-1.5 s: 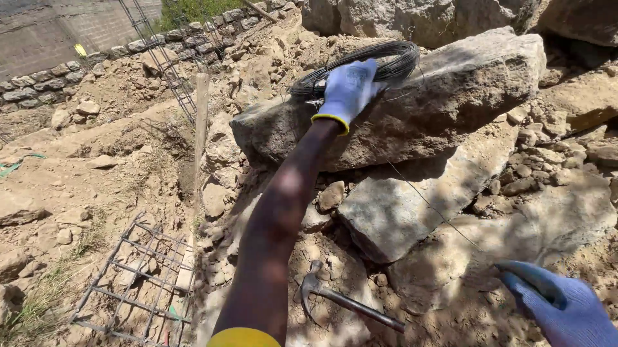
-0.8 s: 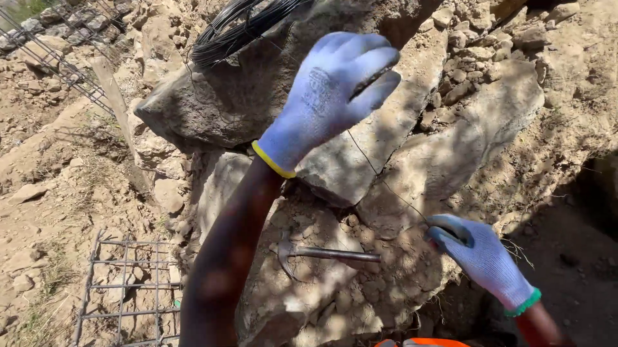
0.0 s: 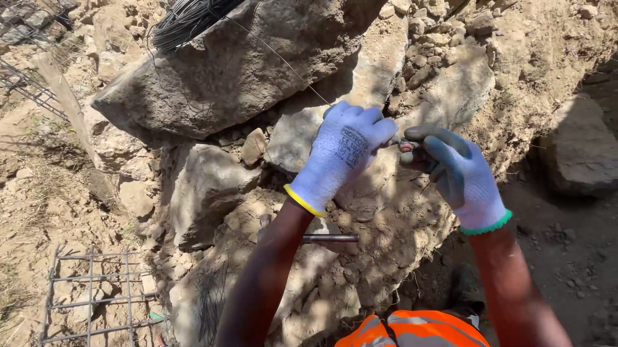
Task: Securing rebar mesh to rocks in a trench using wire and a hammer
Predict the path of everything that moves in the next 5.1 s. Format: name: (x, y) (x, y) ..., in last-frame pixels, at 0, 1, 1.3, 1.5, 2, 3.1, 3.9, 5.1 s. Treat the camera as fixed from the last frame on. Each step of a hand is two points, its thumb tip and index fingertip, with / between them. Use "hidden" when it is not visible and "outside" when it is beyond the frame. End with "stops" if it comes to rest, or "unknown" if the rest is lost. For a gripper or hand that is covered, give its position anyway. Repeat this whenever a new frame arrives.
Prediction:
short folded piece of wire: (396, 144) (383, 171) (386, 166) (389, 161) (384, 151) (353, 157) (331, 142) (343, 153)
left hand: (377, 138)/(385, 133) (398, 135)/(395, 116) (394, 182)/(389, 106) (376, 172)/(388, 109) (358, 153)/(382, 126) (319, 111)/(319, 123) (303, 105)/(293, 106) (200, 82)/(204, 82)
right hand: (421, 142)/(406, 136) (406, 117)/(406, 123) (407, 110)/(397, 112) (404, 116)/(397, 112) (389, 137)/(384, 129) (367, 164)/(365, 158) (349, 154)/(342, 155) (351, 156)/(348, 164)

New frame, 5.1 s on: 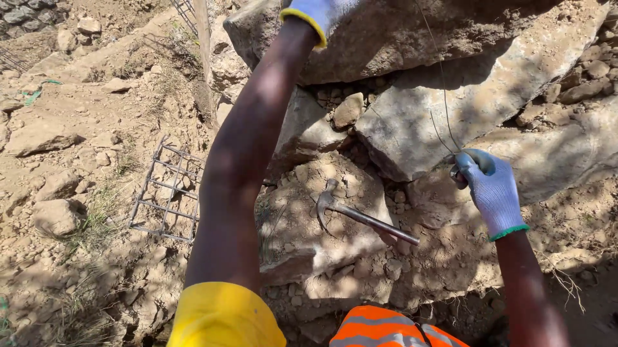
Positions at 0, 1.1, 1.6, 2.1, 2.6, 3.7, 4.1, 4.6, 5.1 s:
coil of dark wire: hidden (305, 120) (288, 128) (284, 123) (289, 124) stops
metal claw hammer: (359, 217) (359, 217) (359, 217) (359, 217) (359, 217) (359, 217) (359, 217) (361, 209) (400, 238)
short folded piece of wire: (448, 147) (460, 159) (439, 159) (447, 124) (451, 134) (436, 117) (437, 109) (463, 109) (461, 115)
left hand: (324, 18)/(328, 19) (359, 143)/(337, 137) (326, 140)/(309, 140) (350, 117)/(347, 104) (417, 124)/(415, 114) (422, 118)/(419, 111) (425, 110)/(422, 105) (426, 108)/(423, 106) (424, 114)/(421, 108)
right hand: (457, 153)/(448, 160) (476, 171)/(470, 168) (456, 167)/(451, 158) (465, 138)/(465, 130) (473, 145)/(467, 141) (448, 117)/(448, 114) (451, 113)/(453, 109) (366, 210)/(378, 196) (405, 242)/(406, 233)

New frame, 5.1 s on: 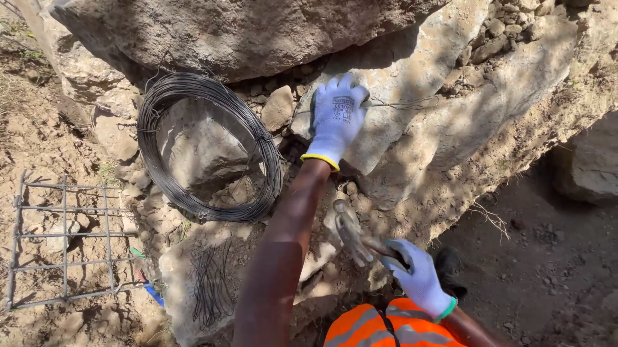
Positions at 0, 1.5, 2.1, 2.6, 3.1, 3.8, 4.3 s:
metal claw hammer: (372, 245) (402, 141) (399, 136) (406, 130) (413, 138) (344, 226) (315, 223)
left hand: (365, 109)/(361, 102) (348, 101)/(342, 88) (346, 101)/(344, 91) (346, 99)/(343, 90) (340, 100)/(343, 92) (344, 93)/(340, 92) unknown
right hand: (382, 254)/(380, 242) (405, 158)/(399, 163) (400, 159)/(393, 175) (400, 156)/(391, 169) (404, 165)/(394, 174) (350, 242)/(357, 240) (324, 236)/(330, 227)

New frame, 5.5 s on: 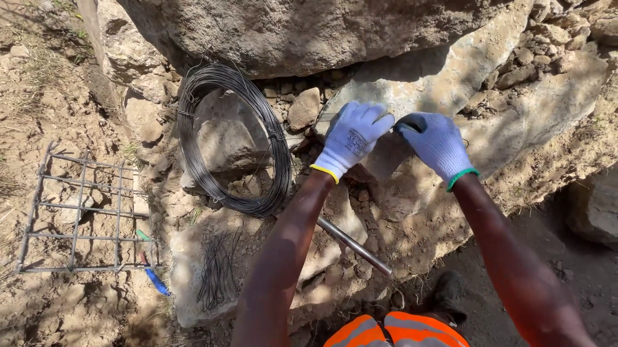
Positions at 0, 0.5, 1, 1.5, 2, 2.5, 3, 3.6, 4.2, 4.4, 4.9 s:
short folded piece of wire: (394, 126) (392, 118) (392, 122) (393, 115) (451, 102) (394, 119) (436, 180) (393, 242) (321, 283) (265, 273) (208, 270)
left hand: (375, 129)/(389, 119) (377, 126)/(388, 110) (375, 127)/(382, 122) (381, 125)/(384, 110) (372, 134)/(377, 125) (383, 121)/(390, 105) (391, 124)/(385, 107) (396, 264)/(385, 226) (323, 314)/(327, 293) (269, 295)/(271, 284) (217, 285)/(198, 282)
right hand: (397, 127)/(396, 123) (397, 119)/(396, 118) (396, 125)/(398, 127) (397, 119)/(397, 116) (402, 127)/(403, 127) (401, 122)/(402, 124) (435, 143)/(429, 139) (417, 216)/(419, 221) (339, 266)/(328, 259) (336, 268)/(325, 263) (340, 271)/(329, 265)

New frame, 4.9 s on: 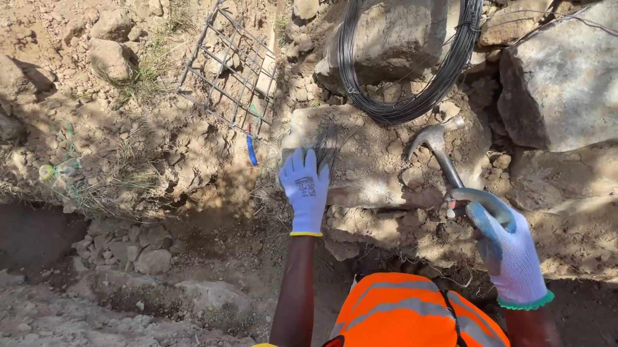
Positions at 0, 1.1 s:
left hand: (325, 163)/(311, 153) (471, 63)/(455, 38)
right hand: (471, 203)/(453, 195) (550, 231)/(515, 211)

